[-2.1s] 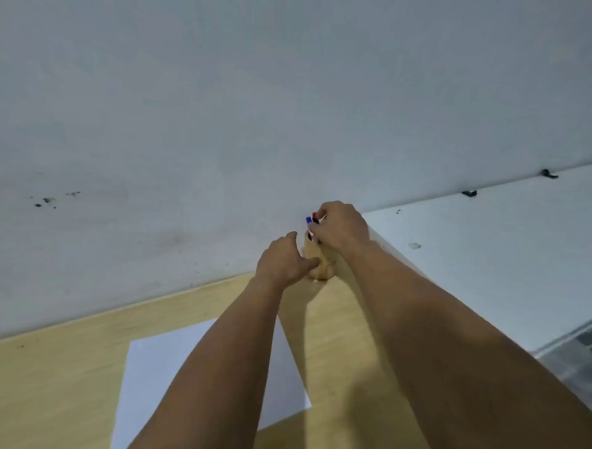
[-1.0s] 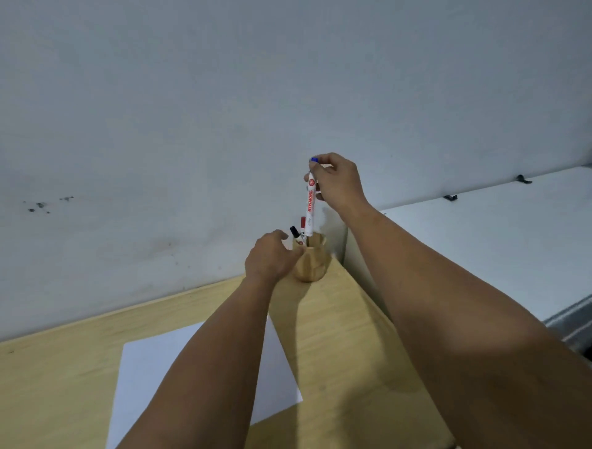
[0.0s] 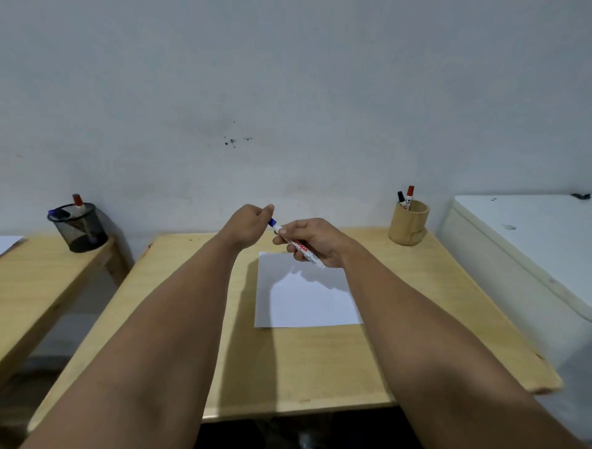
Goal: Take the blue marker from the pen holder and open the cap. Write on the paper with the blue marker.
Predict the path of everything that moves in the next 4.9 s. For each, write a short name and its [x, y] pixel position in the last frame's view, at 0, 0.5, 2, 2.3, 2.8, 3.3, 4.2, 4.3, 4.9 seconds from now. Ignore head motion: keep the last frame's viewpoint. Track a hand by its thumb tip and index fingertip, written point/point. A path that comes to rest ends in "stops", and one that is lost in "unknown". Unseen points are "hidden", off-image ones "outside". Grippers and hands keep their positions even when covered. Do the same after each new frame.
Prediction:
blue marker: [299, 245] [311, 211] [286, 247] [286, 248] [282, 247] [281, 247] [298, 235] [289, 227] [308, 223]
blue marker cap: [272, 222] hidden [237, 253] [237, 253] [237, 253] [237, 253] [246, 237] [252, 224] [300, 214]
left hand: [267, 203]/[259, 228] [244, 245]/[232, 250] [268, 314]/[255, 265] [265, 316]/[246, 267] [265, 317]/[246, 267] [265, 315]/[246, 267] [244, 236]/[246, 234] [250, 220]/[252, 219] [299, 207]/[301, 210]
right hand: [282, 237]/[281, 240] [306, 222]/[296, 212] [265, 240]/[267, 252] [267, 246]/[268, 255] [263, 247]/[264, 257] [263, 246]/[264, 256] [292, 223]/[282, 215] [290, 231]/[284, 222] [307, 228]/[307, 219]

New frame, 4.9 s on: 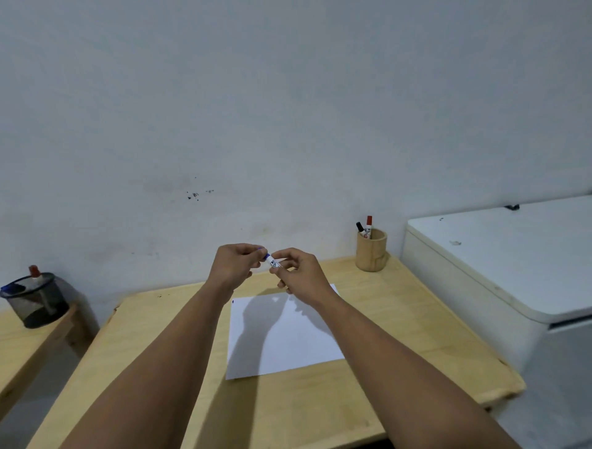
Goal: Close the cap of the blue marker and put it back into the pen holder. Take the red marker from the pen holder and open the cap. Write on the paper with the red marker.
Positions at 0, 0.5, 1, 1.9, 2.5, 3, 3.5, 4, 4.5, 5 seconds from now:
blue marker: [274, 264] [373, 222] [371, 230] [364, 230] stops
blue marker cap: [265, 256] [374, 196] [370, 217] [361, 222] stops
red marker: [368, 230] hidden hidden [363, 189] [244, 286] [266, 275] [272, 278] [267, 315] [269, 284] [259, 287]
red marker cap: [369, 220] hidden hidden [358, 171] [217, 273] [211, 283] [206, 293] [201, 302] stops
left hand: [262, 250]/[265, 253] [349, 239]/[336, 224] [383, 248]/[363, 233] [337, 217]/[327, 225] [216, 252]/[209, 282] [204, 285]/[189, 298] [211, 292]/[190, 294] [243, 357]/[228, 311] [244, 368]/[226, 315] [244, 366]/[224, 315]
right hand: [273, 269]/[272, 260] [369, 212]/[372, 208] [368, 202]/[373, 210] [363, 172]/[358, 175] [222, 277]/[223, 283] [257, 265]/[247, 258] [258, 273]/[254, 274] [248, 326]/[253, 304] [251, 274]/[248, 270] [234, 282]/[241, 296]

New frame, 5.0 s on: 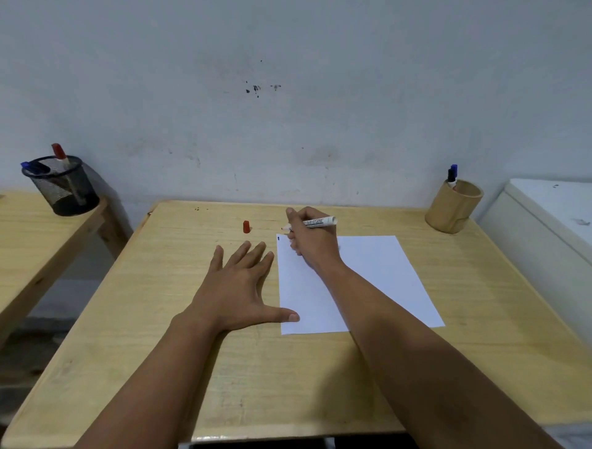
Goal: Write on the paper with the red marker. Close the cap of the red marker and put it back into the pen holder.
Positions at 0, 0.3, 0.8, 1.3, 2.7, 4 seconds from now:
red marker: [314, 223] [311, 225] [308, 225] [311, 224] [360, 207] [466, 175]
red marker cap: [246, 227] [246, 227] [246, 227] [246, 227] [336, 183] [467, 158]
left hand: [296, 313]/[271, 248] [296, 313]/[266, 247] [297, 313]/[267, 247] [296, 292]/[267, 246] [334, 170]/[338, 176] [480, 205]/[451, 184]
right hand: [288, 212]/[293, 231] [293, 222]/[298, 234] [290, 226]/[294, 239] [290, 221]/[298, 236] [360, 209]/[356, 195] [465, 164]/[474, 154]

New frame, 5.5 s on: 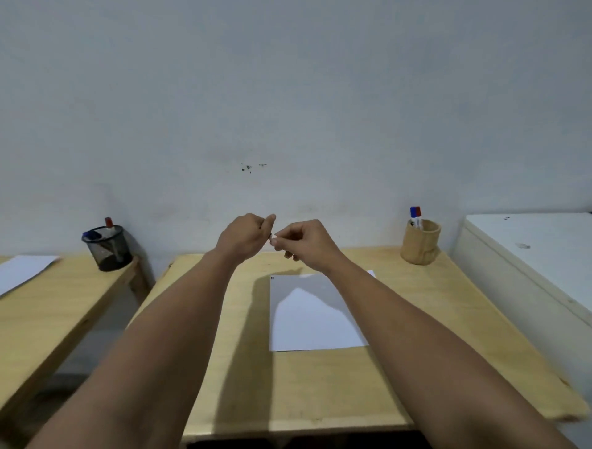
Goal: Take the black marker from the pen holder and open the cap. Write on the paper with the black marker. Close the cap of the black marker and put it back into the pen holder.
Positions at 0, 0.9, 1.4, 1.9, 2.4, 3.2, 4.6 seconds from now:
black marker: [277, 240] [321, 248] [296, 264] [297, 264] [292, 265] [299, 247] [352, 255]
black marker cap: [269, 236] [248, 272] [248, 272] [248, 272] [248, 272] [248, 272] [343, 247]
left hand: [272, 214]/[260, 244] [260, 267]/[241, 271] [277, 333]/[263, 288] [275, 334]/[253, 288] [276, 340]/[253, 287] [249, 271]/[247, 253] [342, 242]/[342, 236]
right hand: [275, 242]/[275, 245] [308, 240]/[300, 245] [277, 259]/[281, 274] [280, 267]/[284, 276] [276, 270]/[280, 280] [274, 240]/[283, 254] [349, 259]/[347, 249]

